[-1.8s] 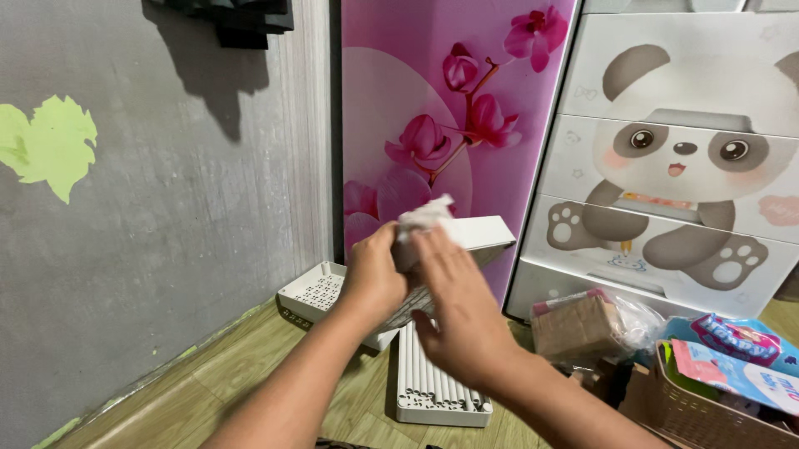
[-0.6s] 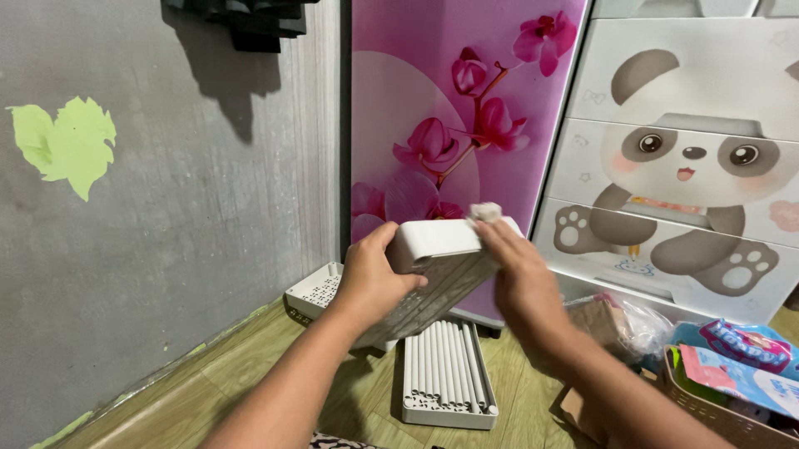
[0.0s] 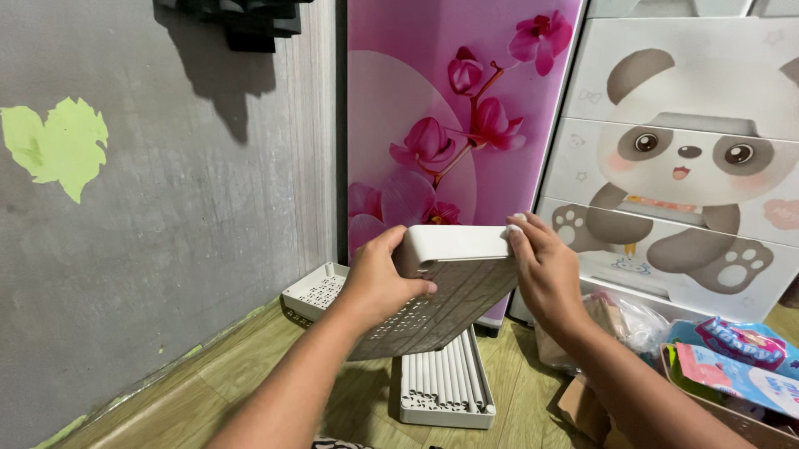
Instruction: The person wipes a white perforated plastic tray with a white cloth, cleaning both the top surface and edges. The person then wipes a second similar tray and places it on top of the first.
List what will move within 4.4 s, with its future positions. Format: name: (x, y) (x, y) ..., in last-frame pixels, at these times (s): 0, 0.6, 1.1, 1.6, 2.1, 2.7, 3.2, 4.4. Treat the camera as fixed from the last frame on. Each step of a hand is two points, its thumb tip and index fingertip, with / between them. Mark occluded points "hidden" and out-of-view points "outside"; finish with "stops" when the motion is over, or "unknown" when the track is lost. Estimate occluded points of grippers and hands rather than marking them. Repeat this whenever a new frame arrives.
white perforated plastic tray: (434, 292) (425, 301) (428, 306) (438, 301) (447, 330) (441, 321) (446, 324) (426, 324)
small white cloth: (513, 229) (513, 234) (436, 251) (521, 245) (499, 270) (418, 281) (501, 267) (466, 309)
left hand: (436, 291)/(417, 247) (430, 293)/(410, 254) (427, 296)/(413, 259) (431, 295)/(415, 253) (427, 322)/(408, 287) (424, 304)/(420, 277) (429, 317)/(419, 285) (412, 301)/(405, 280)
right hand: (514, 228)/(506, 228) (493, 259)/(490, 226) (439, 303)/(434, 244) (498, 281)/(518, 228) (487, 310)/(492, 265) (442, 315)/(425, 280) (486, 311)/(503, 255) (468, 303)/(471, 304)

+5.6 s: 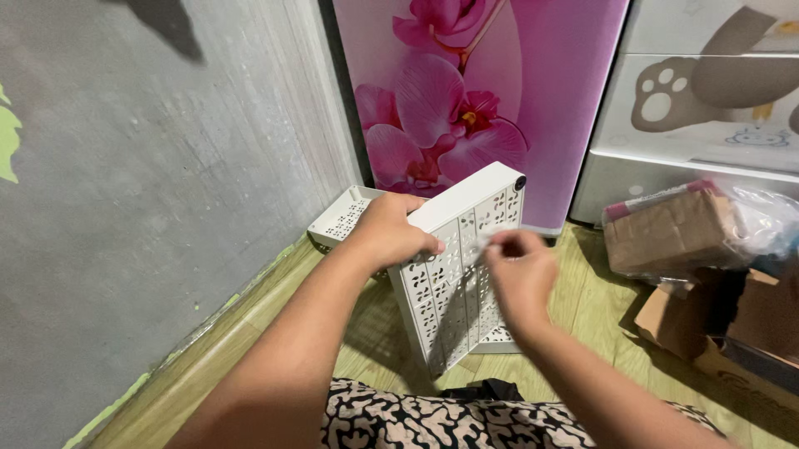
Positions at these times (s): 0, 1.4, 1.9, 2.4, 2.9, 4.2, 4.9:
small white cloth: (487, 247) (500, 264) (524, 238) (530, 220) (497, 208) (520, 213) (428, 272)
left hand: (440, 251)/(435, 216) (441, 263)/(436, 229) (437, 265)/(434, 228) (436, 265)/(435, 227) (430, 256)/(426, 223) (438, 245)/(433, 229) (433, 218)/(414, 220)
right hand: (492, 253)/(490, 247) (494, 276)/(494, 275) (522, 238)/(524, 237) (527, 225)/(531, 216) (505, 207)/(504, 199) (518, 213)/(522, 212) (436, 257)/(434, 254)

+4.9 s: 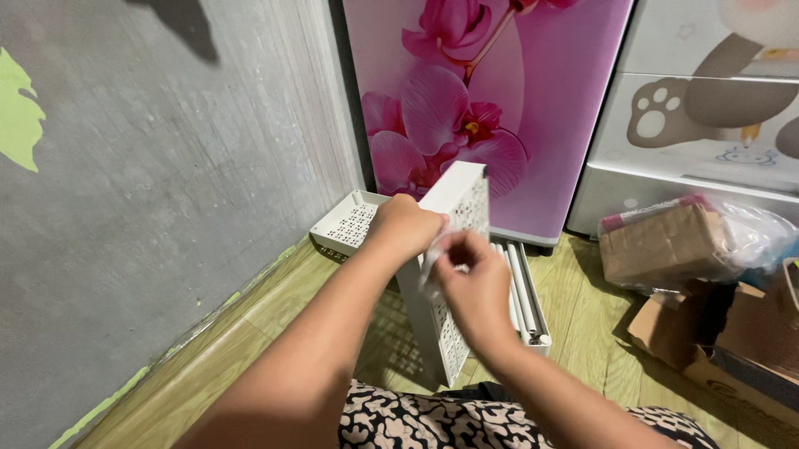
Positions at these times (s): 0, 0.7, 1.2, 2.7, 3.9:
white perforated plastic tray: (446, 262) (450, 261) (449, 262) (436, 261) (506, 221)
small white cloth: (431, 271) (443, 279) (440, 272) (424, 294) hidden
left hand: (435, 220)/(417, 221) (459, 210)/(433, 211) (459, 207)/(436, 214) (438, 214)/(413, 225) (454, 305)/(478, 268)
right hand: (439, 256)/(437, 253) (454, 263)/(452, 261) (450, 257)/(451, 256) (436, 271)/(435, 274) (568, 238)/(556, 250)

